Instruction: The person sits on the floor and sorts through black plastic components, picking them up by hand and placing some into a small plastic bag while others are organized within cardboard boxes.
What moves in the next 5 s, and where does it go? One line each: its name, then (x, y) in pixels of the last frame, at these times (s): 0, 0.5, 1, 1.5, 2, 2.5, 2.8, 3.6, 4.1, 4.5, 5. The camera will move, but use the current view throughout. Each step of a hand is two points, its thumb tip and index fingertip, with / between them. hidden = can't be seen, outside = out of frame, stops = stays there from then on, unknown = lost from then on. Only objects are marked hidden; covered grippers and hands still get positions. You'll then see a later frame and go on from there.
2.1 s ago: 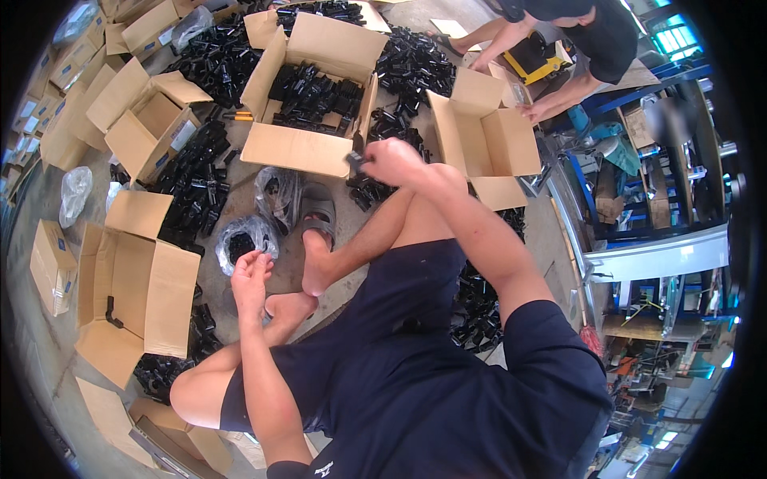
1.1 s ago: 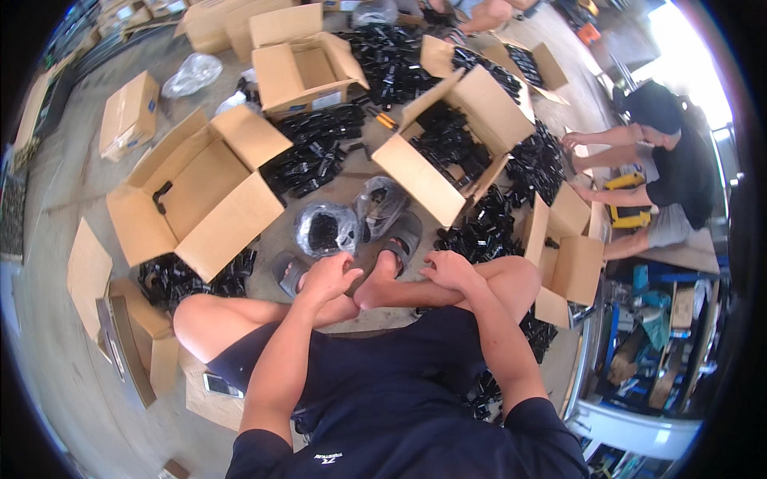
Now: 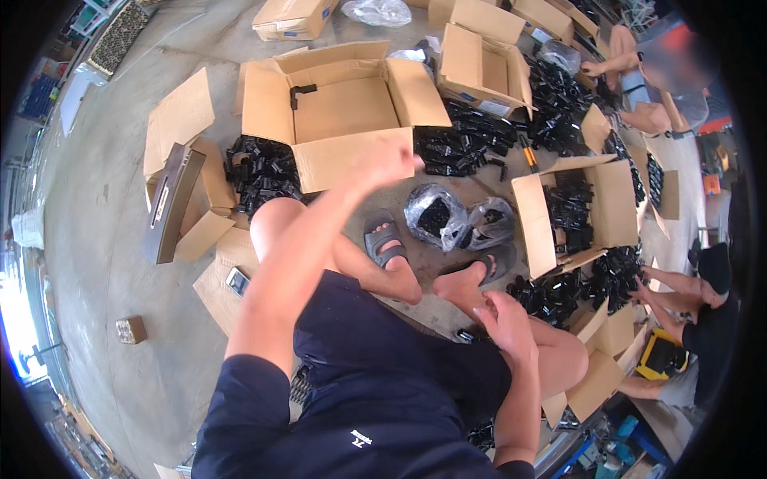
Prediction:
black L-shaped joint half: (298, 92) (306, 88) (324, 86) (340, 137) (360, 101) (373, 102) (391, 127) (467, 252) (472, 234) (475, 261) (446, 233)
black L-shaped joint half: (499, 166) (499, 166) (516, 184) (473, 214) (499, 282) (468, 272) (499, 254) (493, 270) (496, 262) (508, 278) (512, 265)
large open cardboard box: (342, 114) (342, 114) (342, 114) (342, 114) (342, 114) (342, 114) (342, 114) (349, 97) (362, 79) (352, 91) (352, 91)
left hand: (418, 164)/(406, 162) (297, 101)/(298, 90) (313, 97)/(309, 100) (318, 130)/(316, 130) (333, 123)/(330, 105) (365, 115)/(363, 111) (432, 194)/(430, 191) (359, 140)/(349, 132) (433, 128)/(429, 123) (472, 275)/(476, 249) (427, 199)/(450, 218)
right hand: (480, 311)/(487, 296) (482, 218)/(486, 215) (512, 186)/(506, 185) (470, 217)/(475, 210) (477, 280)/(481, 278) (437, 279)/(444, 275) (480, 247)/(479, 230) (473, 261)/(478, 258) (473, 250)/(479, 248) (483, 266)/(484, 251) (499, 253)/(497, 263)

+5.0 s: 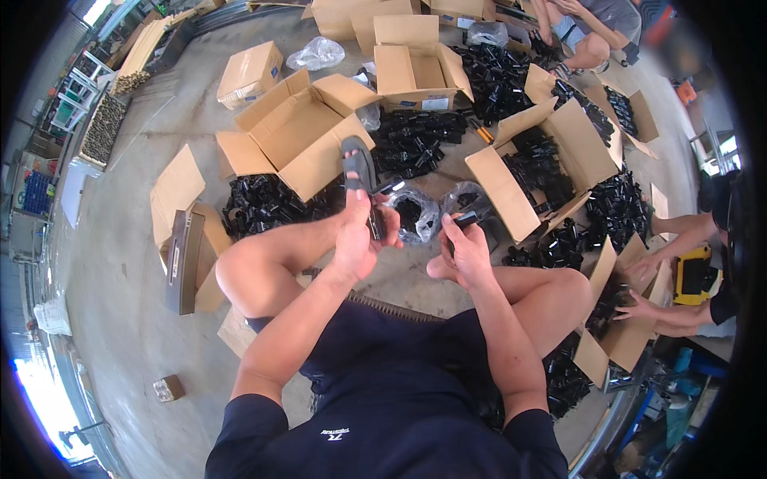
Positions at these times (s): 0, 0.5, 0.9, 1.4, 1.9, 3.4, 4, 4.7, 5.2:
black L-shaped joint half: (376, 210) (401, 213) (404, 214) (404, 217) (410, 216) (409, 221) (367, 191) (372, 187) (373, 188)
black L-shaped joint half: (460, 223) (449, 223) (445, 235) (418, 228) (423, 225) (416, 232) (371, 200) (382, 196) (383, 196)
left hand: (358, 191)/(386, 201) (386, 201)/(410, 207) (396, 209)/(410, 209) (404, 219)/(409, 214) (415, 229)/(419, 218) (412, 238)/(410, 227) (373, 203)/(362, 192) (382, 201)/(372, 189) (384, 202)/(372, 189)
right hand: (444, 217)/(449, 228) (439, 218)/(442, 218) (433, 234)/(435, 230) (411, 230)/(424, 213) (420, 229)/(430, 206) (446, 212)/(450, 202) (407, 215)/(410, 213) (417, 221)/(418, 218) (420, 192)/(418, 188)

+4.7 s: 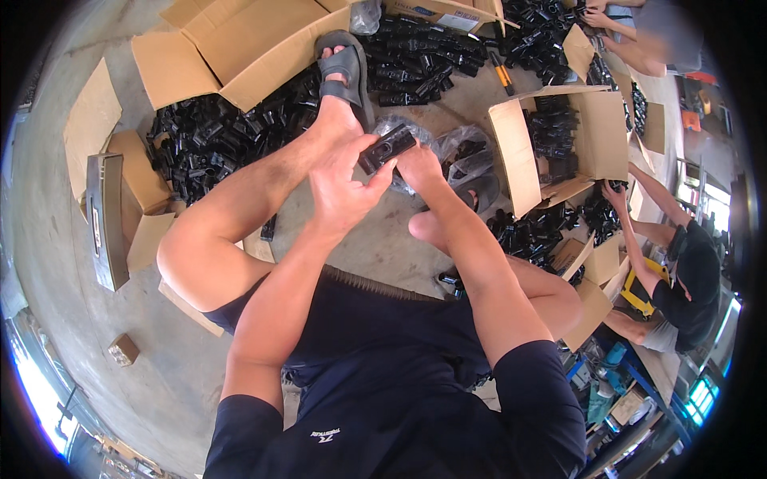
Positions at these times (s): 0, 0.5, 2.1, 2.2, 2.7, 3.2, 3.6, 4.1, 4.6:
black L-shaped joint half: (386, 146) (385, 144) (431, 183) (433, 185) (404, 177) (386, 172) (407, 167) (534, 154) (477, 143)
black L-shaped joint half: (391, 152) (390, 150) (435, 190) (436, 191) (406, 190) (388, 185) (410, 181) (525, 176) (476, 158)
left hand: (388, 160)/(376, 139) (389, 159)/(374, 136) (420, 197)/(425, 173) (415, 200)/(420, 177) (393, 171)/(395, 163) (374, 167)/(374, 162) (393, 160)/(395, 157) (528, 138)/(523, 142) (469, 139)/(467, 129)
right hand: (404, 159)/(406, 155) (433, 144)/(432, 137) (438, 195)/(441, 166) (436, 197)/(439, 168) (473, 147)/(468, 149) (459, 147)/(458, 148) (456, 151)/(456, 148) (595, 164)/(594, 152) (516, 162)/(511, 154)

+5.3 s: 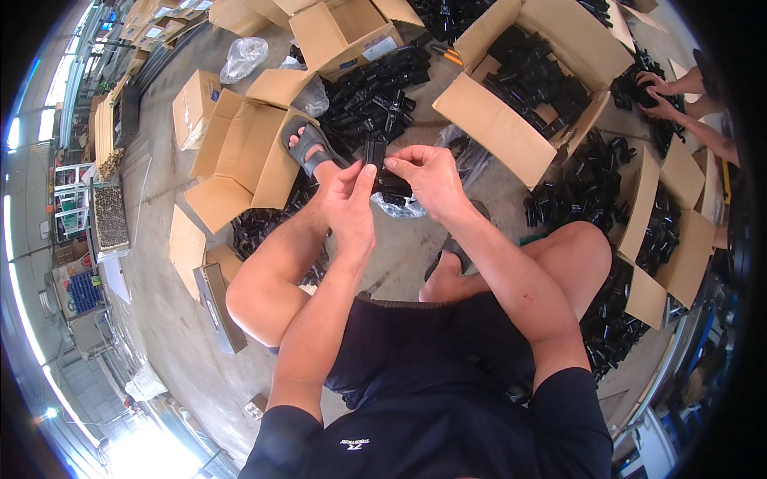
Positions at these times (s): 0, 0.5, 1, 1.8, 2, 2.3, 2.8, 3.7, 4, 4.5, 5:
black L-shaped joint half: (374, 162) (375, 162) (384, 165) (399, 161) (396, 162) (399, 161) (401, 160) (399, 160) stops
black L-shaped joint half: (380, 168) (381, 168) (390, 172) (405, 167) (403, 165) (404, 165) (407, 163) (404, 162) stops
left hand: (368, 170)/(363, 163) (368, 171)/(364, 164) (378, 177)/(373, 167) (392, 173)/(388, 167) stops
right hand: (388, 163)/(388, 164) (387, 167)/(388, 169) (395, 174)/(396, 175) (412, 170)/(409, 169) (410, 172)/(408, 169) (414, 167)/(410, 171) (413, 169)/(411, 172) (414, 167)/(410, 170) (412, 166)/(409, 170) stops

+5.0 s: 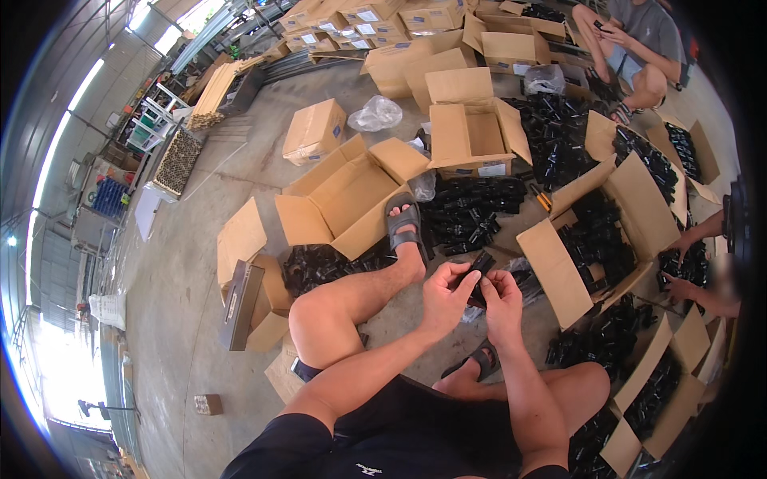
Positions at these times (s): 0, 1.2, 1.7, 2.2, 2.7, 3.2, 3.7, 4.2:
black L-shaped joint half: (479, 266) (463, 265) (496, 279) (494, 276) (493, 280) (429, 215) (443, 227) (484, 256)
black L-shaped joint half: (483, 271) (468, 274) (497, 285) (495, 281) (493, 285) (431, 221) (445, 231) (485, 260)
left hand: (475, 275)/(472, 269) (453, 256)/(453, 261) (478, 290)/(488, 265) (477, 287)/(486, 264) (482, 297)/(489, 275) (433, 225)/(430, 208) (440, 239)/(434, 219) (479, 269)/(478, 247)
right hand: (485, 278)/(483, 281) (472, 303)/(477, 264) (488, 291)/(494, 269) (493, 289)/(496, 268) (494, 291)/(492, 274) (466, 283)/(472, 284) (465, 265)/(467, 260) (498, 267)/(499, 258)

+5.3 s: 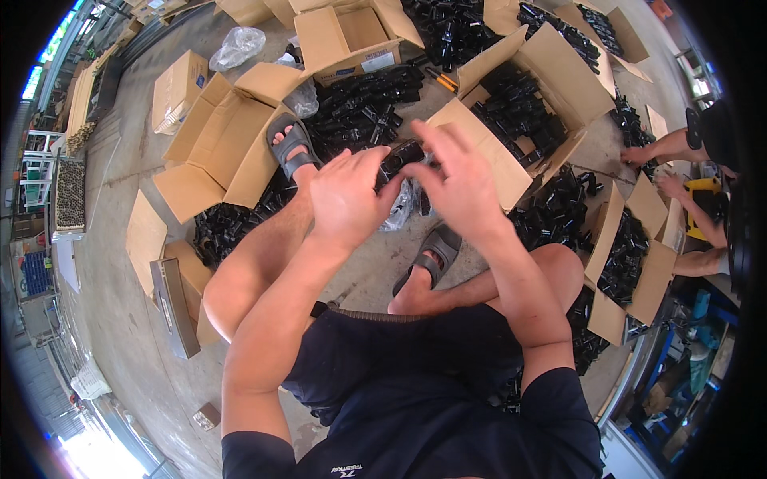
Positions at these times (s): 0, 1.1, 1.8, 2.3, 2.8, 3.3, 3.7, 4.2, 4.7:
black L-shaped joint half: (400, 159) (384, 137) (380, 143) (384, 137) (383, 132) (378, 132) (382, 129) (369, 119) (385, 118)
black L-shaped joint half: (404, 164) (389, 156) (386, 160) (390, 155) (389, 150) (386, 149) (389, 145) (370, 127) (386, 126)
left hand: (392, 177)/(384, 150) (366, 151)/(366, 139) (368, 150)/(366, 140) (371, 141)/(369, 134) (367, 135)/(366, 128) (356, 133)/(362, 126) (362, 136)/(365, 126) (358, 139)/(352, 124) (374, 136)/(368, 123)
right hand: (414, 171)/(414, 135) (435, 178)/(438, 177) (422, 194)/(423, 189) (424, 192)/(426, 190) (415, 179)/(411, 177) (422, 118)/(415, 106) (409, 135)/(404, 128) (388, 139)/(382, 135) (404, 138)/(400, 140)

